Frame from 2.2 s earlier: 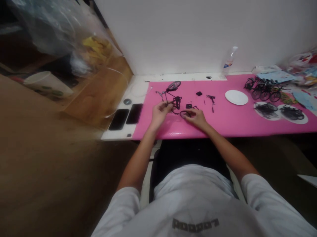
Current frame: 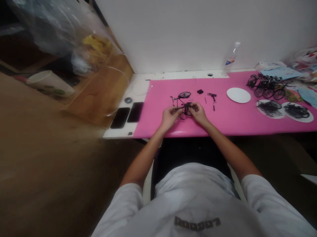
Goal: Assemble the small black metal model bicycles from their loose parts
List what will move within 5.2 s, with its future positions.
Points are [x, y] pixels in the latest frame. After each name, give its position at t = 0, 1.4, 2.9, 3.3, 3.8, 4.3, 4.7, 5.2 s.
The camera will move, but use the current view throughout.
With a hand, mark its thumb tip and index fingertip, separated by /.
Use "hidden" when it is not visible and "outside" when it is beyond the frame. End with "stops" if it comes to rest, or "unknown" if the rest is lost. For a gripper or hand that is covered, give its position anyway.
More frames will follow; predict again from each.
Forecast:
black spoked model wheel: [188, 110] [188, 109] [183, 113] stops
right hand: [188, 107]/[191, 106] [188, 107]/[193, 101] [185, 111]/[188, 106] [185, 113]/[187, 106] [185, 115]/[187, 107] [185, 113]/[185, 107] stops

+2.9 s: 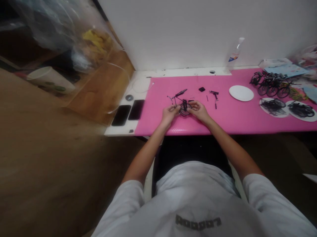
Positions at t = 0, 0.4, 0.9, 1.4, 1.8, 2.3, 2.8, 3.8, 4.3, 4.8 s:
thin black rod: [207, 98] [207, 98] [207, 98] [207, 98] [207, 98] [207, 98] [207, 98] hidden hidden [200, 93]
right hand: [187, 109]/[189, 104] [187, 111]/[188, 104] [186, 113]/[188, 105] [186, 111]/[187, 105] [185, 111]/[186, 105] [186, 110]/[188, 103] [187, 107]/[188, 104] [199, 99]/[197, 96] [200, 91]/[199, 92] [194, 91]/[195, 93]

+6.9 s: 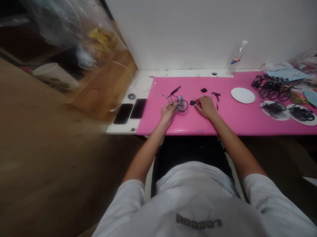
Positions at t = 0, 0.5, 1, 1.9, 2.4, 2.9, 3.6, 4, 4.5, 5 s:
black model bicycle frame with front wheel: [175, 99] [176, 99] [176, 99] [177, 99] [177, 97] [182, 97] [182, 96] [183, 96] [182, 96] [180, 96]
black spoked model wheel: [182, 105] [183, 106] [183, 105] [183, 107] [184, 105] [187, 106] [187, 107] [188, 107] [189, 107] [189, 104]
left hand: [177, 103]/[176, 102] [178, 102]/[177, 102] [178, 103]/[176, 102] [179, 103]/[177, 103] [180, 102]/[177, 101] [185, 103]/[182, 101] [185, 102]/[182, 101] [185, 102]/[182, 101] [184, 102]/[182, 101] [188, 107]/[183, 100]
right hand: [195, 105]/[196, 101] [200, 103]/[199, 103] [202, 103]/[199, 103] [205, 102]/[203, 101] [195, 105]/[197, 102] [187, 111]/[192, 108] [188, 108]/[195, 105] [189, 106]/[194, 105] [189, 105]/[192, 102] [190, 106]/[190, 101]

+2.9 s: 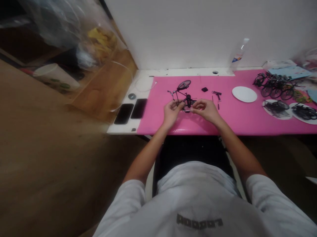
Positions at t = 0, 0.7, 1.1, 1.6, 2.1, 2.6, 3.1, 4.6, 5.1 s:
black spoked model wheel: [188, 106] [188, 106] [188, 107] [189, 107] [190, 104] [191, 102] stops
right hand: [188, 111]/[193, 108] [189, 108]/[196, 105] [190, 106]/[194, 105] [190, 105]/[192, 101] [191, 106]/[190, 100] [190, 106]/[190, 103] [189, 107]/[190, 102] [191, 105]/[191, 103] [192, 105]/[191, 101]

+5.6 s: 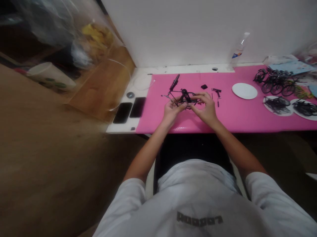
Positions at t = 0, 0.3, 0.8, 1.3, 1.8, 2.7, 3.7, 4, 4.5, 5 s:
right hand: [188, 104]/[190, 99] [188, 105]/[189, 100] [189, 107]/[190, 100] [188, 105]/[191, 101] [190, 104]/[191, 103] [189, 103]/[189, 100] [188, 103]/[189, 101] [208, 91]/[205, 88] [222, 91]/[222, 87] [207, 102]/[209, 93]

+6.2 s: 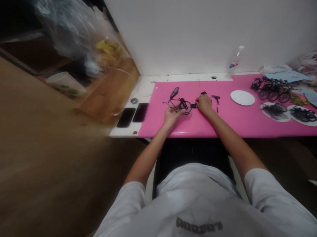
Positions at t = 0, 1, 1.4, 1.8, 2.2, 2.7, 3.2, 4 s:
tiny metal axle pin: hidden hidden [196, 99] [197, 95] [198, 100] [194, 107] [191, 110] [191, 109]
right hand: [196, 101]/[196, 102] [196, 101]/[195, 102] [198, 101]/[195, 100] [198, 93]/[196, 97] [196, 99]/[196, 97] [193, 104]/[193, 104] [191, 108]/[190, 109] [191, 109]/[191, 108]

